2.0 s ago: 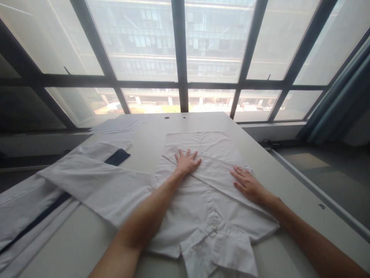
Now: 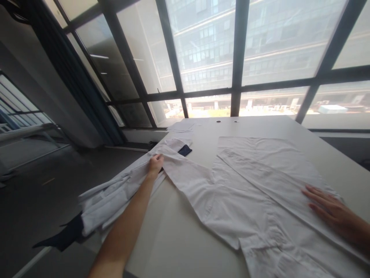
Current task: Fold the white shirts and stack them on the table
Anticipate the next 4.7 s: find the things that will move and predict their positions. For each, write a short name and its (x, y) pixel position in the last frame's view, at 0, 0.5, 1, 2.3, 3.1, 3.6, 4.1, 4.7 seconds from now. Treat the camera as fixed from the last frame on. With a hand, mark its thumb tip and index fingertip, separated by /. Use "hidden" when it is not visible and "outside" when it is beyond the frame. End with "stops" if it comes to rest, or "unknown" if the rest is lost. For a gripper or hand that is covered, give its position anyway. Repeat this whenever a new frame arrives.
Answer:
left hand: (163, 158)/(163, 154) (164, 150)/(159, 145) (219, 169)/(230, 156) (206, 181)/(209, 173) (209, 191)/(215, 181) (212, 175)/(216, 168) (212, 169)/(215, 165) (224, 205)/(232, 189)
right hand: (310, 205)/(300, 192) (310, 205)/(299, 193) (299, 193)/(289, 183) (254, 169)/(254, 168) (292, 155)/(291, 153) (298, 135)/(295, 132) (302, 137)/(302, 134) (298, 157)/(301, 157)

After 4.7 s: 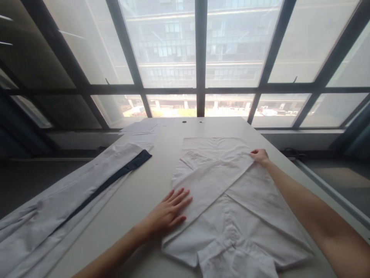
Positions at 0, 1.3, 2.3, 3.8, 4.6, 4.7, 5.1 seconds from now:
left hand: (186, 219)/(194, 198) (180, 203)/(184, 185) (175, 180)/(178, 175) (181, 208)/(188, 191) (186, 197)/(189, 181) (186, 198)/(189, 182) (189, 204)/(195, 187)
right hand: (249, 155)/(251, 154) (260, 157)/(257, 156) (255, 161)/(255, 159) (257, 160)/(255, 158) (248, 161)/(243, 157) (248, 162)/(244, 159) (262, 160)/(258, 154)

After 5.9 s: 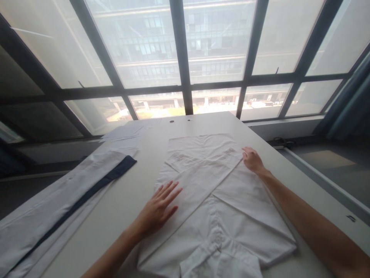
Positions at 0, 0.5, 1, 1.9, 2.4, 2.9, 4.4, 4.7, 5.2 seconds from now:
white collared shirt: (212, 195) (210, 194) (203, 181) (200, 172) stops
left hand: (177, 208)/(183, 190) (178, 209)/(182, 190) (176, 188)/(177, 175) (187, 184)/(187, 172) (188, 184)/(188, 172) (186, 178)/(186, 168) (171, 173)/(169, 165) (181, 178)/(179, 166) (181, 179)/(181, 170)
right hand: (243, 154)/(240, 150) (225, 181)/(226, 170) (214, 165)/(215, 156) (210, 165)/(209, 158) (209, 170)/(209, 163) (210, 170)/(209, 163) (224, 165)/(225, 159) (222, 164)/(220, 155) (219, 168)/(218, 161)

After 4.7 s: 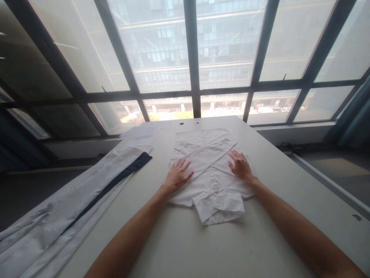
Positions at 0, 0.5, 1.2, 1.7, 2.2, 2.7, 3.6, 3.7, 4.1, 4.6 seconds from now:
left hand: (192, 172)/(190, 162) (192, 173)/(192, 166) (192, 178)/(196, 169) (198, 184)/(204, 177) (200, 214)/(210, 204) (198, 191)/(198, 190) (209, 212)/(209, 189) (209, 213)/(209, 189) (209, 212)/(211, 188) (211, 217)/(214, 193)
right hand: (230, 162)/(228, 153) (227, 166)/(226, 159) (227, 166)/(226, 159) (225, 173)/(217, 167) (244, 204)/(233, 197) (237, 186)/(233, 179) (224, 204)/(218, 186) (226, 201)/(221, 183) (230, 192)/(227, 176) (228, 205)/(219, 190)

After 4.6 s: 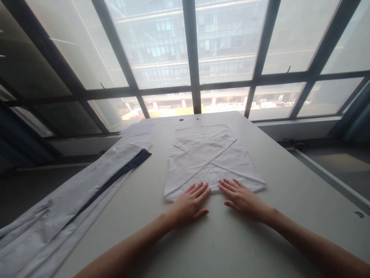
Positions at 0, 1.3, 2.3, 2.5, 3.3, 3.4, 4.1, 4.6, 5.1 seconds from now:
white collared shirt: (209, 160) (209, 160) (210, 160) (215, 161) (221, 161) (222, 162) stops
left hand: (208, 213)/(212, 189) (206, 208)/(211, 189) (202, 198)/(208, 187) (186, 178)/(192, 173) (194, 186)/(198, 181) (198, 195)/(205, 187) (196, 192)/(203, 186) (189, 180)/(192, 173) (187, 179)/(188, 174)
right hand: (226, 201)/(217, 186) (230, 188)/(229, 192) (234, 187)/(232, 191) (249, 181)/(247, 187) (240, 179)/(244, 186) (246, 177)/(250, 184) (233, 198)/(227, 196) (234, 190)/(234, 193) (249, 178)/(255, 183)

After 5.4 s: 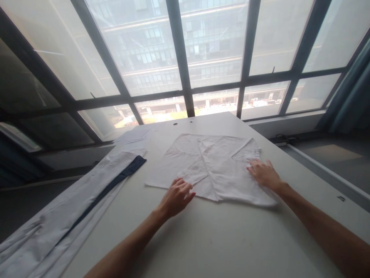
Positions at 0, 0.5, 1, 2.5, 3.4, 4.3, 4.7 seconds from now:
left hand: (195, 193)/(192, 193) (191, 192)/(195, 185) (192, 209)/(197, 190) (149, 168)/(150, 168) (195, 167)/(198, 160) unknown
right hand: (249, 167)/(249, 165) (250, 164)/(247, 162) (256, 162)/(253, 161) (272, 158)/(273, 159) (229, 161)/(227, 156) (251, 167)/(250, 156) (217, 172)/(214, 162)

